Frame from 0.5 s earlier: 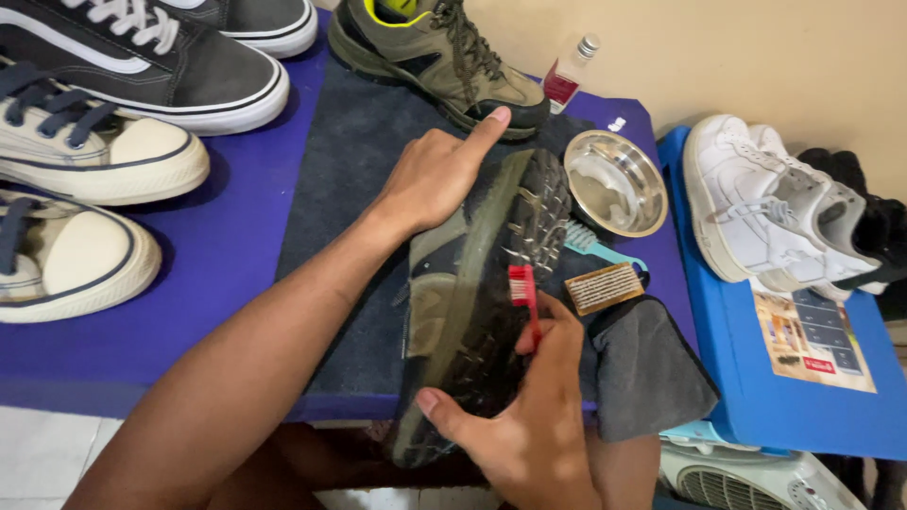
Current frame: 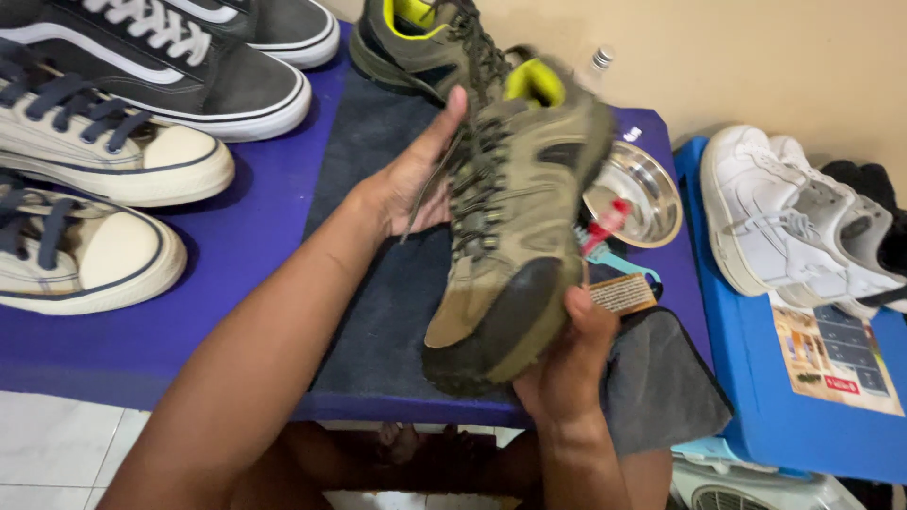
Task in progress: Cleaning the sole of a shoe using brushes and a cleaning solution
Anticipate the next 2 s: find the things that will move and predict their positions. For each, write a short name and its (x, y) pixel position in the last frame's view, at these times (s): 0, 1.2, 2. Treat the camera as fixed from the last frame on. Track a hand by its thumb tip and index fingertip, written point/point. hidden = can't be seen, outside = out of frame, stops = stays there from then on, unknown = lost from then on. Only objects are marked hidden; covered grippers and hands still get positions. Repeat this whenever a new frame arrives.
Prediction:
olive hiking shoe: (517, 227) (483, 275) (466, 258)
red toothbrush: (599, 232) (565, 306) (632, 269)
left hand: (453, 98)/(527, 137) (524, 172)/(515, 146) (528, 176)/(504, 186)
right hand: (576, 296)/(542, 246) (524, 336)/(553, 338) (629, 315)/(660, 273)

